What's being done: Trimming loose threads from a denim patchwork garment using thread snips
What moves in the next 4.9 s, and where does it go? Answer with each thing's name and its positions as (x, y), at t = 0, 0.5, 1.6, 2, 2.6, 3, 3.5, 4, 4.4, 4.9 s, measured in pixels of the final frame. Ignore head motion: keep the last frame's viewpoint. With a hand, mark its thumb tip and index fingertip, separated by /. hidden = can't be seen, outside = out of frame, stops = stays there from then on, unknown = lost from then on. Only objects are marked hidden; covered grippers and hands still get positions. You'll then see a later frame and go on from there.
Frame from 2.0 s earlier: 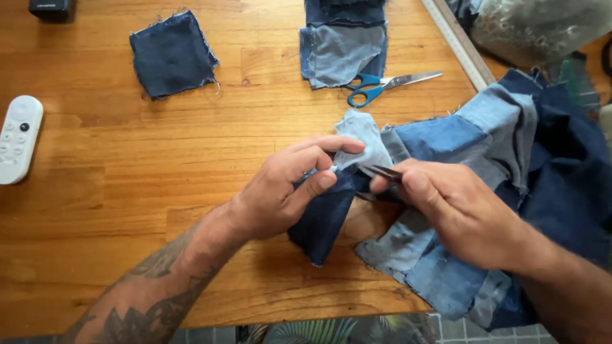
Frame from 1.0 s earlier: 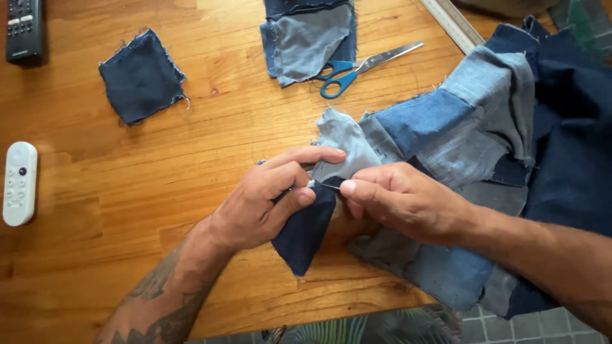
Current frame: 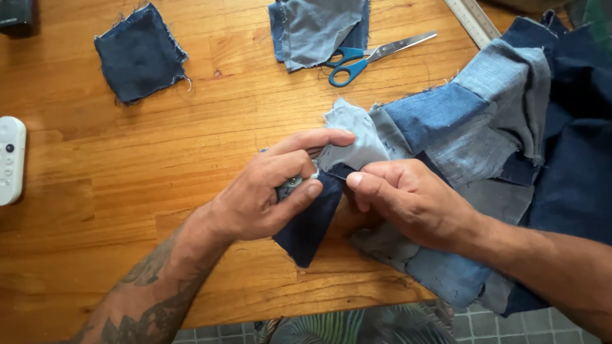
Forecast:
purple thread snips: (338, 177) (369, 192) (352, 178) (354, 178) (355, 178) (365, 178) (387, 153) (398, 144) (386, 135) (371, 170)
left hand: (316, 184)/(302, 192) (317, 183)/(303, 189) (333, 169)/(316, 187) (335, 170)/(315, 188) (334, 169)/(312, 191) (332, 173)/(311, 191) (348, 204)/(321, 208) (362, 199)/(336, 175) (343, 203)/(334, 203) (330, 167)/(317, 178)
right hand: (352, 180)/(368, 213) (355, 196)/(370, 197) (338, 183)/(366, 195) (341, 180)/(369, 196) (341, 179)/(371, 194) (350, 178)/(373, 193) (343, 160)/(373, 176) (364, 147)/(390, 169) (360, 141)/(369, 158) (358, 178)/(383, 190)

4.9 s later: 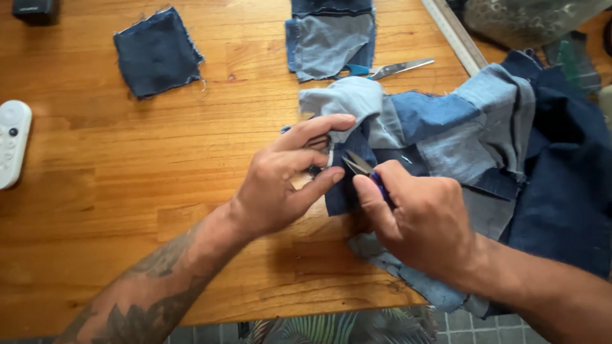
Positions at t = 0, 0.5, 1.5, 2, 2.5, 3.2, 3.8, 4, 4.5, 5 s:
left hand: (340, 169)/(325, 179) (344, 162)/(333, 174) (345, 164)/(337, 174) (347, 171)/(332, 184) stops
right hand: (361, 183)/(384, 195) (353, 176)/(376, 191) (353, 174)/(375, 191) (354, 171)/(378, 195) (359, 176)/(383, 195) (352, 175)/(378, 191) (356, 171)/(380, 193) stops

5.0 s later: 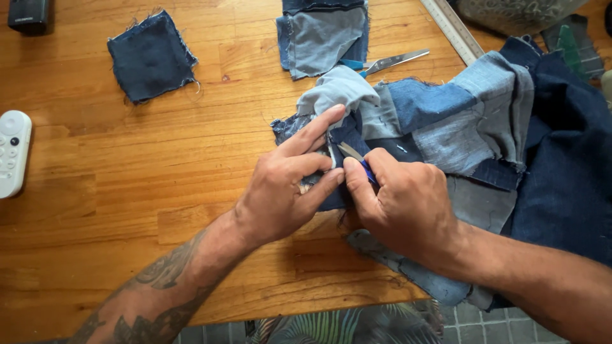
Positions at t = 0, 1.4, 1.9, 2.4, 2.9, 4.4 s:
purple thread snips: (364, 166) (364, 171) (363, 173) (375, 152) (388, 148) (369, 106)
denim patchwork garment: (465, 157) (465, 158) (464, 157) (485, 164) (487, 167) (477, 147)
left hand: (340, 169)/(329, 182) (342, 180)/(327, 185) (343, 175)/(330, 186) (329, 190)/(327, 189) (327, 163)/(324, 169) (301, 150)/(332, 145)
right hand: (352, 166)/(373, 185) (353, 172)/(378, 189) (350, 175)/(374, 190) (348, 169)/(338, 134) (365, 155)/(370, 155) (351, 125)/(338, 115)

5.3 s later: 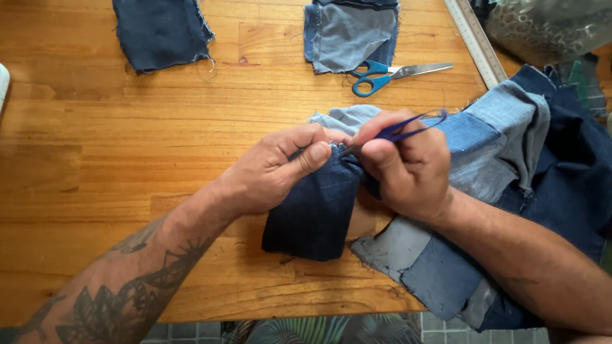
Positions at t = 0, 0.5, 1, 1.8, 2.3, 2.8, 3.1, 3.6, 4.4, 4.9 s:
purple thread snips: (394, 132) (391, 139) (379, 123) (418, 81) (392, 115) (394, 107) (404, 115) (388, 123) (389, 124) (408, 132)
denim patchwork garment: (478, 177) (476, 178) (481, 177) (496, 167) (477, 171) (483, 168) (493, 169) (490, 165) (481, 170) (483, 173)
left hand: (328, 149)/(327, 167) (329, 151)/(333, 167) (326, 142)/(319, 159) (324, 140)/(340, 148) (325, 135)/(306, 159) (324, 152)/(331, 174) (326, 149)/(354, 142) (322, 153)/(348, 135) (321, 154)/(351, 139) (320, 152)/(356, 141)
right hand: (371, 139)/(360, 138) (367, 153)/(359, 142) (353, 138)/(352, 124) (390, 83)/(393, 73) (354, 116)/(371, 113) (368, 105)/(360, 100) (385, 117)/(363, 121) (356, 144)/(354, 125) (358, 140)/(358, 127) (363, 138)/(369, 122)

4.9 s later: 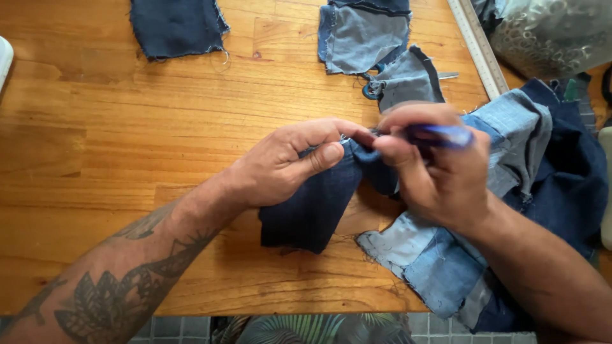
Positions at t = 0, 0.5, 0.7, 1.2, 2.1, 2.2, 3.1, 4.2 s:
purple thread snips: (427, 135) (414, 140) (421, 133) (415, 121) (407, 127) (406, 127) (398, 133) (397, 136)
denim patchwork garment: (497, 177) (506, 174) (511, 177) (512, 170) (513, 179) (511, 179) (504, 179) (501, 182)
left hand: (340, 149)/(371, 141) (342, 138)/(328, 156) (345, 137)/(328, 159) (349, 156)/(325, 179) (343, 150)/(359, 142) stops
right hand: (382, 138)/(388, 123) (368, 145)/(381, 128) (380, 134)/(394, 125) (374, 134)/(383, 117) (381, 144)/(370, 131) (379, 142)/(370, 130) (371, 148)/(366, 133) (369, 151)/(360, 141)

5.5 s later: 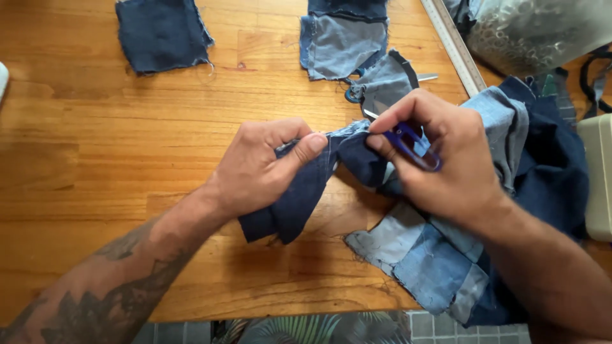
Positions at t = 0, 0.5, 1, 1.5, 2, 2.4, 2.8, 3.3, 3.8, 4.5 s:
purple thread snips: (405, 141) (396, 124) (383, 134) (387, 123) (379, 127) (383, 127) (379, 132) (432, 117) (392, 137) (385, 121)
denim patchwork garment: (504, 177) (501, 165) (492, 175) (491, 173) (477, 172) (478, 173) (479, 172) (502, 176) (494, 172) (495, 174)
left hand: (322, 140)/(310, 161) (325, 157)/(312, 176) (322, 153)/(343, 137) (321, 151)/(345, 139) (321, 153)/(343, 137) (321, 153)/(344, 138) (320, 153)/(344, 138) (318, 148)/(310, 168) (313, 142)/(317, 162) (316, 144)/(344, 137)
right hand: (373, 139)/(377, 132) (361, 138)/(365, 125) (355, 150)/(345, 135) (366, 140)/(359, 140) (358, 142)/(352, 142) (358, 141)/(351, 135) (357, 148)/(349, 142) (385, 116)/(381, 99) (360, 140)/(359, 132) (364, 135)/(351, 125)

